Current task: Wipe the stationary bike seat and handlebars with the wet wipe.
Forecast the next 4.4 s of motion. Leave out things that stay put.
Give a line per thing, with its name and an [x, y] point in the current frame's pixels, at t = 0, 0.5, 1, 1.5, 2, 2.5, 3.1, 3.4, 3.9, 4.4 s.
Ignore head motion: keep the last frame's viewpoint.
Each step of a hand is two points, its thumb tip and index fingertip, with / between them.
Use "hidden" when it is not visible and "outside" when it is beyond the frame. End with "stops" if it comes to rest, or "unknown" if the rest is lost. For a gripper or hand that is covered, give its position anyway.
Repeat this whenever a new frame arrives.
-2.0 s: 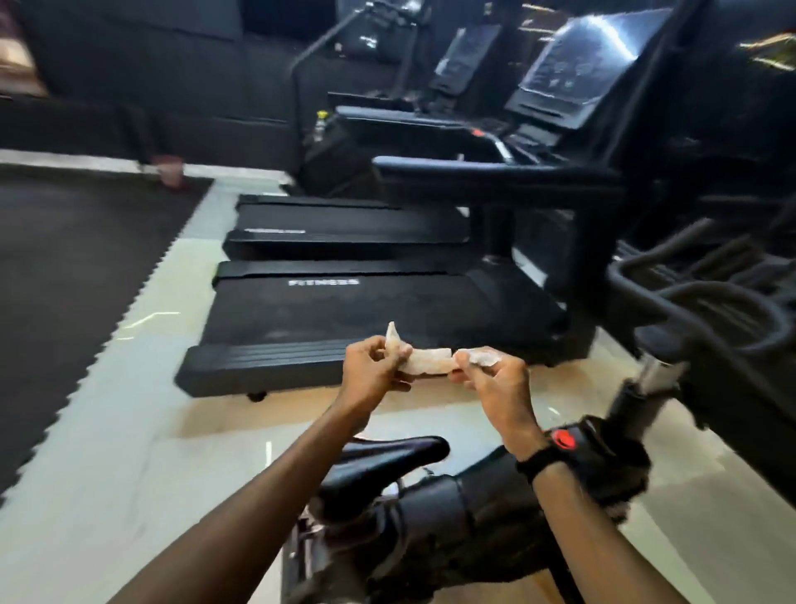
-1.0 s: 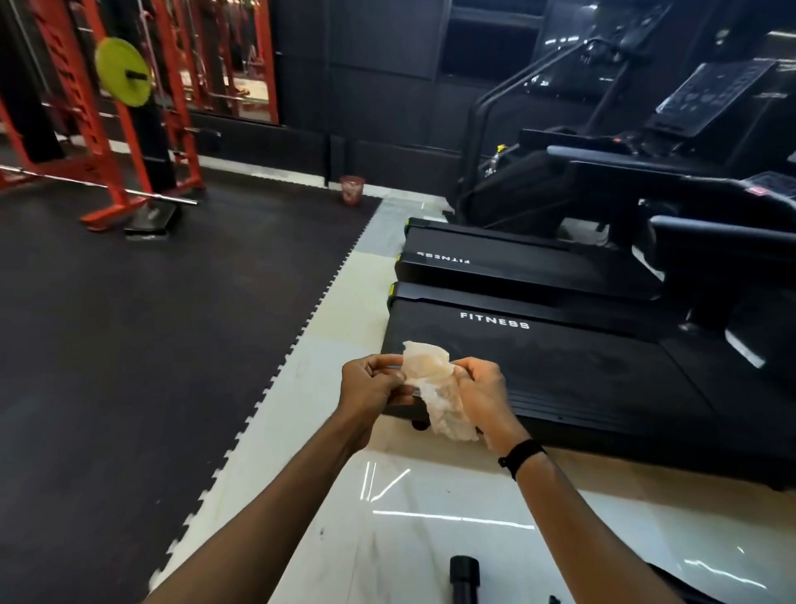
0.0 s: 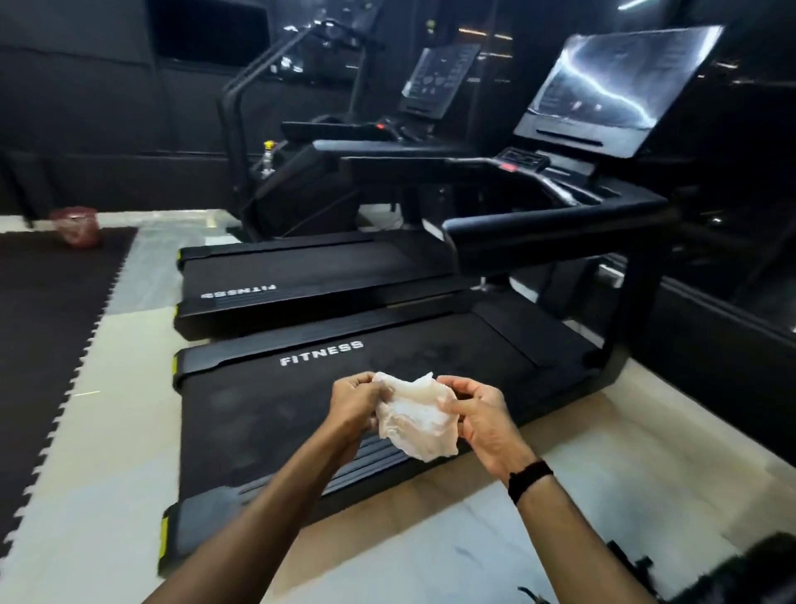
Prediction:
white wet wipe: [417, 416] [492, 318] [652, 332] outside outside outside outside outside outside outside
left hand: [388, 400]/[394, 394] [468, 309]/[473, 299] [627, 309]/[646, 309] outside outside outside outside outside outside outside
right hand: [442, 404]/[437, 386] [519, 317]/[516, 302] [699, 342]/[695, 326] outside outside outside outside outside outside outside

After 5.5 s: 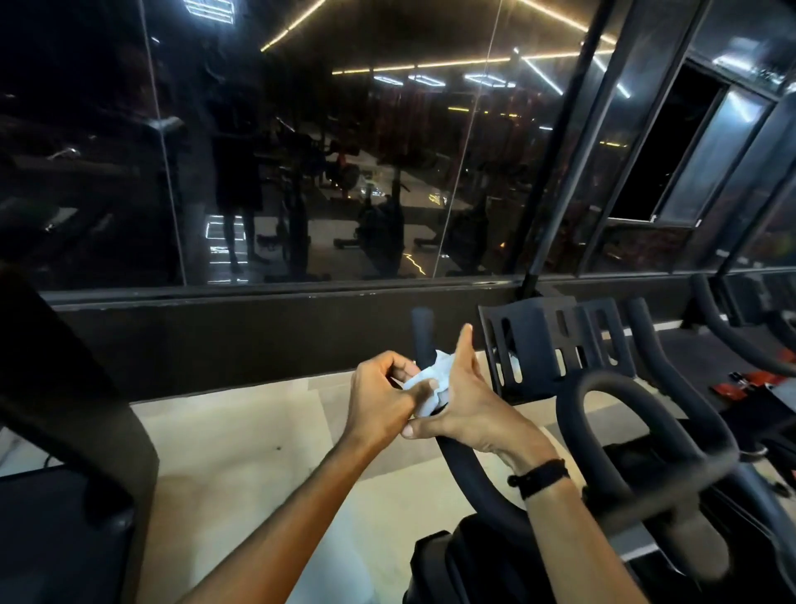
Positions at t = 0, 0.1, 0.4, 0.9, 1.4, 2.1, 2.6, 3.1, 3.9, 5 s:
white wet wipe: [432, 381] [424, 383] [427, 407] [460, 406] [423, 391] [413, 432] [457, 464] [442, 431] [492, 507] [481, 532]
left hand: [430, 386]/[418, 383] [423, 384]/[412, 384] [366, 354]/[377, 346] [400, 368]/[407, 359] [431, 377]/[421, 383] [381, 402]/[402, 394] [409, 370]/[420, 378] [408, 378]/[413, 385] [452, 409]/[457, 423] [476, 423]/[445, 367]
right hand: [403, 438]/[465, 327] [390, 432]/[446, 319] [373, 357]/[438, 315] [426, 450]/[459, 444] [392, 415]/[474, 333] [389, 376]/[446, 319] [440, 462]/[466, 441] [442, 449]/[454, 432] [518, 524]/[494, 439] [429, 556]/[486, 499]

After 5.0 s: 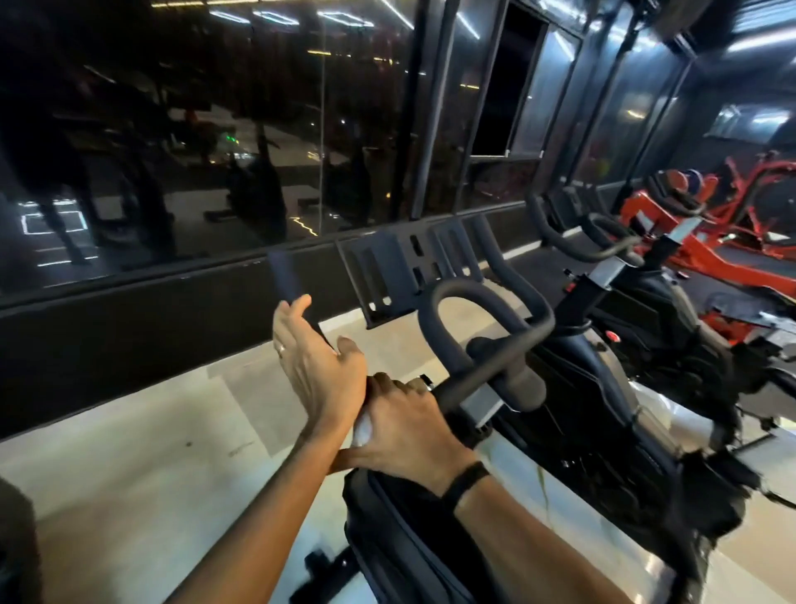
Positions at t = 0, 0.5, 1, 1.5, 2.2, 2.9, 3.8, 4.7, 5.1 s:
white wet wipe: [362, 428] hidden hidden hidden hidden [409, 303] [418, 280] [439, 281] [456, 283]
left hand: [344, 342]/[306, 299] [419, 323]/[395, 300] [426, 324]/[402, 322] [406, 357]/[401, 362] [397, 353]/[389, 336] [419, 326]/[411, 310] [417, 331]/[412, 302] [419, 334]/[413, 319] [420, 329]/[413, 318]
right hand: [317, 460]/[366, 404] [454, 376]/[437, 371] [467, 348]/[475, 316] [417, 330]/[434, 289] [394, 321]/[380, 284] [409, 263]/[416, 232] [430, 272]/[423, 233] [454, 290]/[444, 273] [467, 288]/[457, 285]

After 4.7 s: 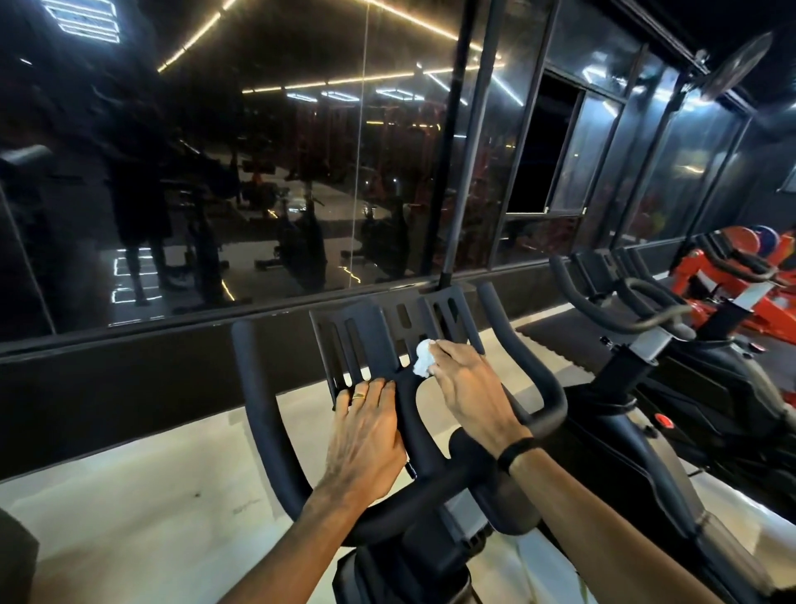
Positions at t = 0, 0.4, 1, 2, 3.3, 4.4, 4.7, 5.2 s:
white wet wipe: [424, 357] [442, 361] [491, 408] [477, 421] [429, 374] [393, 381] [412, 411] [474, 379]
left hand: [384, 423]/[388, 401] [385, 418]/[388, 400] [391, 418]/[392, 383] [392, 420]/[392, 386] [390, 419]/[395, 384] [396, 418]/[381, 361] [396, 427]/[396, 376] [393, 428]/[394, 377]
right hand: [440, 369]/[431, 348] [455, 367]/[444, 364] [483, 408]/[505, 393] [501, 418]/[489, 409] [437, 376]/[434, 366] [393, 391]/[390, 391] [424, 387]/[414, 388] [496, 387]/[481, 372]

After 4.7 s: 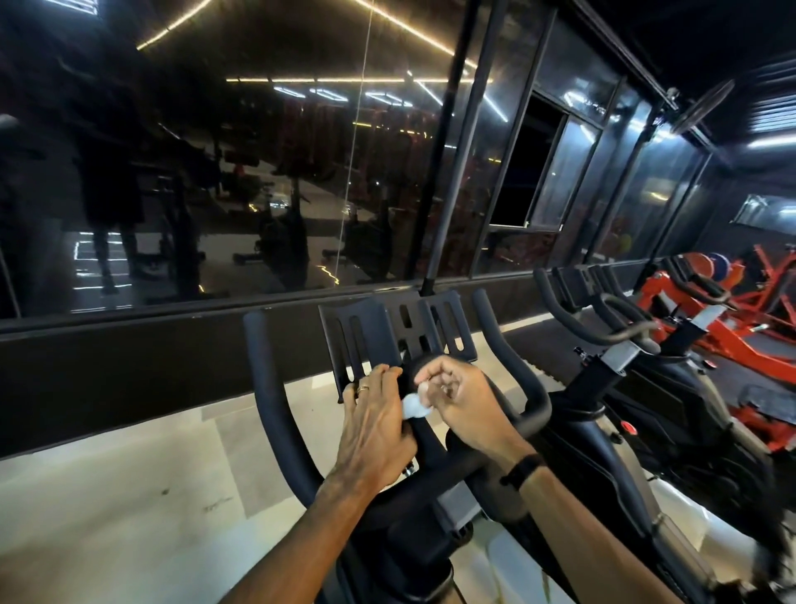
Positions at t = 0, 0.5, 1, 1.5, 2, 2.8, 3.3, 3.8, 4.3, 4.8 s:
white wet wipe: [417, 406] [470, 379] [489, 412] [399, 398] [453, 457] outside outside outside hidden hidden
left hand: [400, 420]/[401, 372] [396, 422]/[399, 373] [398, 419]/[403, 373] [392, 416]/[393, 389] [408, 408]/[416, 409] [559, 588]/outside outside outside unknown
right hand: [428, 384]/[420, 384] [490, 387]/[477, 373] [510, 417]/[514, 401] [396, 405]/[397, 386] [482, 454]/[460, 453] [564, 598]/[563, 591] outside outside unknown

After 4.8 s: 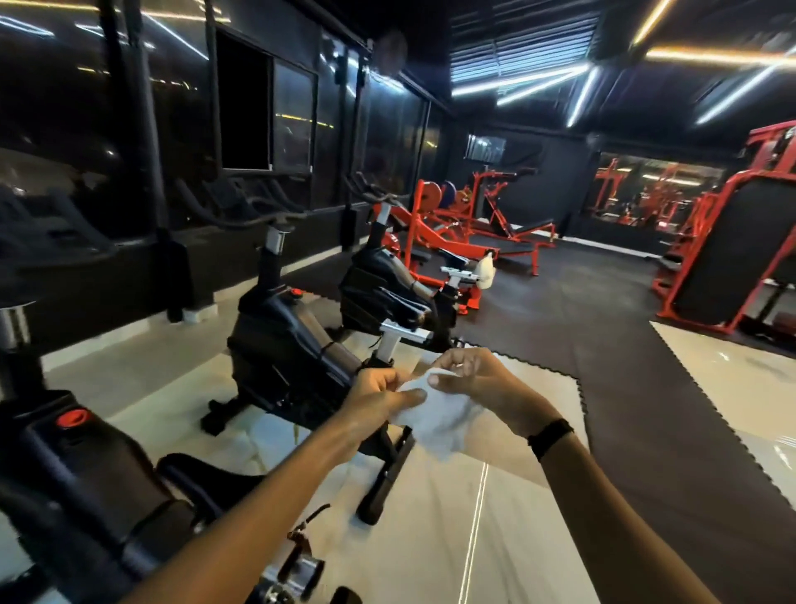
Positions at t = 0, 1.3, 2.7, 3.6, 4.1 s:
white wet wipe: [438, 413] [545, 315] [448, 295] [411, 301] [403, 304]
left hand: [423, 394]/[421, 392] [537, 294]/[541, 296] [441, 287]/[439, 291] [400, 310]/[404, 302] [395, 317]/[391, 313]
right hand: [426, 380]/[432, 382] [545, 286]/[560, 298] [455, 287]/[455, 292] [416, 302]/[400, 300] [406, 320]/[411, 322]

